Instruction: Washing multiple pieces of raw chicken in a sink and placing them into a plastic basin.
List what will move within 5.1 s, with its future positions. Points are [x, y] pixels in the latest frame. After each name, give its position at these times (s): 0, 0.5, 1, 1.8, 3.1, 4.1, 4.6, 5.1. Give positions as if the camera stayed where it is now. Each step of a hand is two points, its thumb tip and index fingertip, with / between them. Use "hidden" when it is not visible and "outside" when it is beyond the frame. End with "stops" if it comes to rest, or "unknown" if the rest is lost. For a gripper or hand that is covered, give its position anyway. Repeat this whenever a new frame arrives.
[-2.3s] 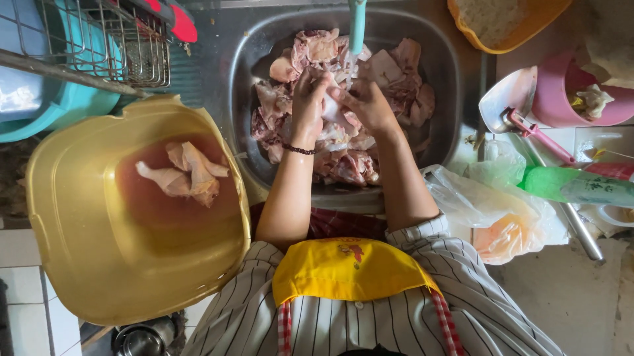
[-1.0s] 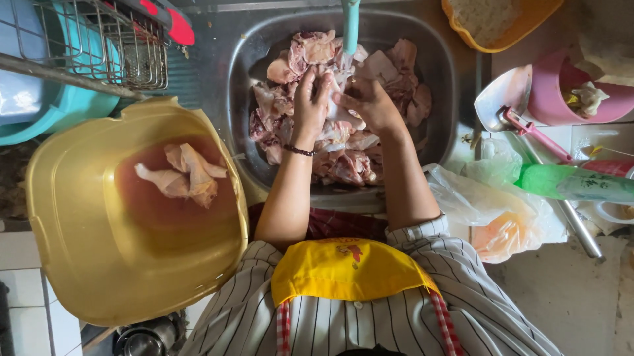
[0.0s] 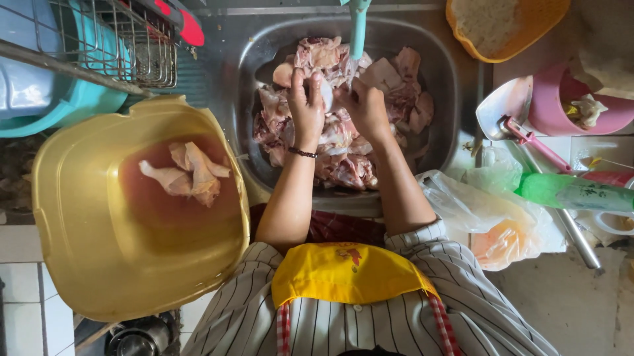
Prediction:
raw chicken drumstick: [325, 93] [323, 90] [328, 98] [329, 97] [329, 111] [320, 101] [328, 110] [336, 109]
left hand: [317, 77]/[317, 77] [315, 75]/[312, 77] [322, 76]/[321, 81] [318, 72]/[318, 84] [313, 75]/[320, 87] [305, 68]/[307, 83] [320, 71]/[323, 82] [319, 72]/[323, 81]
right hand: [336, 94]/[344, 100] [332, 95]/[341, 97] [335, 97]/[343, 100] [344, 105]/[349, 101] [337, 107]/[330, 109] [331, 106]/[330, 102] [335, 96]/[338, 110] [342, 83]/[336, 91]

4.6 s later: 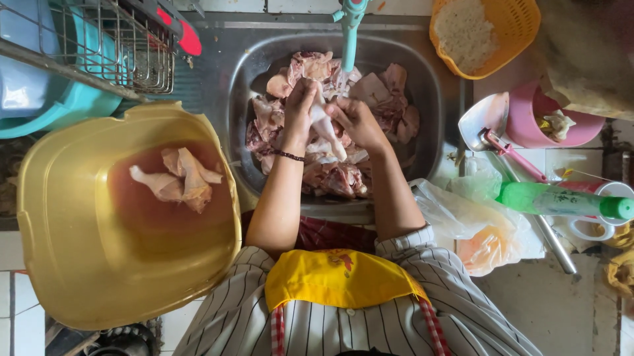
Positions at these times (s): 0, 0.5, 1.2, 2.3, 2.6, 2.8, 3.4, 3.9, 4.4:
left hand: [314, 83]/[317, 94] [313, 84]/[317, 92] [324, 87]/[342, 99] [315, 94]/[323, 94] [312, 87]/[329, 105] [322, 91]/[337, 102] [319, 84]/[322, 84] [321, 90]/[324, 89] [326, 97]/[323, 88]
right hand: [328, 107]/[331, 120] [335, 95]/[329, 103] [334, 99]/[340, 97] [340, 103]/[345, 97] [328, 105]/[342, 102] [334, 99]/[342, 107] [330, 101]/[334, 102] [347, 99]/[345, 90] [338, 105]/[345, 102]

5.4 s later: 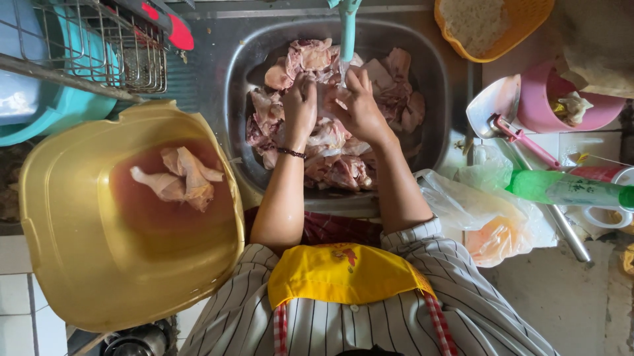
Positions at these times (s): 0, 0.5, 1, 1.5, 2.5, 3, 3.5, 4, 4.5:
raw chicken drumstick: [325, 101] [322, 101] [324, 108] [331, 110] [338, 120] [325, 116] [335, 115] [322, 119] [324, 102]
left hand: [312, 84]/[317, 84] [313, 82]/[311, 77] [316, 80]/[324, 92] [330, 89]/[345, 95] [341, 98]/[344, 97] [317, 77]/[323, 86] [330, 91]/[327, 110] [323, 85]/[324, 96] [296, 66]/[308, 74]
right hand: [329, 105]/[332, 102] [327, 110]/[328, 106] [338, 84]/[337, 100] [332, 85]/[341, 87] [354, 81]/[351, 88] [324, 91]/[329, 97] [346, 72]/[342, 88] [341, 79]/[348, 82] [343, 72]/[337, 77]

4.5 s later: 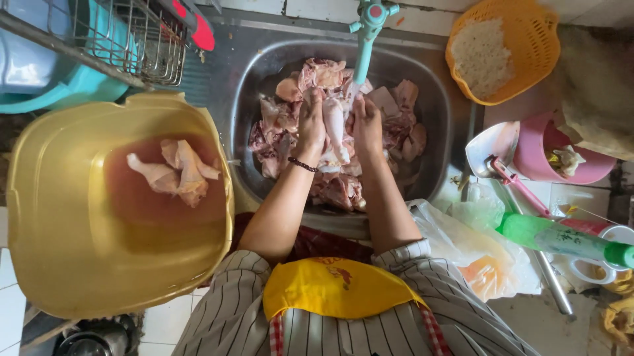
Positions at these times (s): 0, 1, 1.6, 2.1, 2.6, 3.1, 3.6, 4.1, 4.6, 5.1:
raw chicken drumstick: [334, 123] [347, 128] [342, 132] [346, 110] [236, 85] [143, 169] stops
raw chicken drumstick: hidden hidden hidden hidden hidden [338, 95] [349, 111] [343, 120] [339, 113] [349, 119]
left hand: [316, 87]/[324, 95] [339, 92]/[351, 121] [341, 98]/[343, 108] [357, 121]/[354, 107] [248, 111]/[252, 78] [320, 88]/[313, 85] [335, 105]/[348, 123] [345, 107]/[350, 120] [313, 98]/[336, 117] [357, 127]/[349, 106]
right hand: [356, 98]/[350, 102] [369, 91]/[362, 111] [357, 98]/[346, 107] [352, 96]/[358, 97] [318, 141]/[313, 136] [377, 76]/[362, 87] [339, 107]/[344, 99] [341, 103]/[345, 99] [328, 112]/[342, 90] [360, 91]/[353, 102]

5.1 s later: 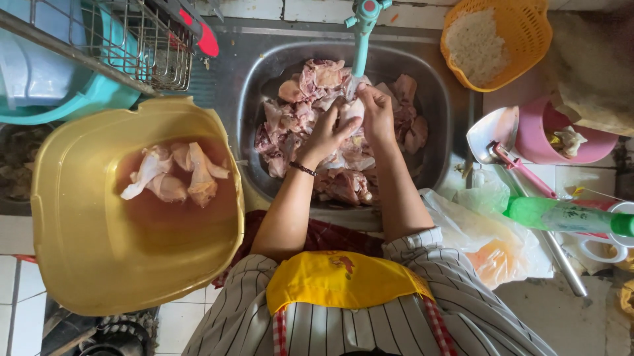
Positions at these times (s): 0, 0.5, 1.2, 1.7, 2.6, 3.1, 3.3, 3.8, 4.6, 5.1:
raw chicken drumstick: [350, 113] [342, 127] [322, 116] [331, 117] [341, 119] [344, 110] [339, 117] [338, 120] [347, 110] [339, 116]
left hand: [358, 120]/[349, 101] [347, 105]/[350, 107] [322, 94]/[316, 107] [319, 96]/[321, 108] [337, 91]/[342, 99] [343, 99]/[346, 99] [343, 104]/[347, 102] [341, 106]/[349, 98] [360, 108]/[351, 104] [340, 104]/[347, 96]
right hand: [359, 84]/[352, 96] [349, 93]/[345, 100] [320, 117]/[324, 108] [335, 104]/[338, 104] [337, 97]/[339, 98] [335, 92]/[347, 94] [347, 92]/[351, 96] [359, 88]/[351, 92] [349, 93]/[355, 101] [368, 84]/[368, 91]

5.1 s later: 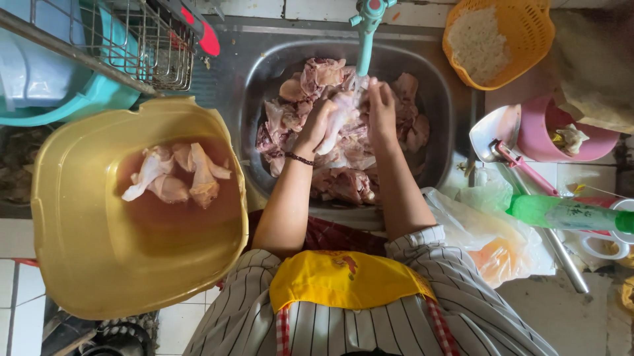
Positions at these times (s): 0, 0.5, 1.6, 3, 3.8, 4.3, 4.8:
left hand: [339, 102]/[347, 94] [330, 97]/[345, 90] [330, 91]/[340, 90] [338, 89]/[347, 95] [323, 99]/[338, 102] [357, 127]/[354, 99] [357, 127]/[350, 83]
right hand: [368, 83]/[367, 89] [347, 102]/[351, 98] [339, 97]/[342, 108] [347, 96]/[346, 99] [330, 107]/[343, 87] [353, 95]/[357, 89] [341, 110]/[347, 107]

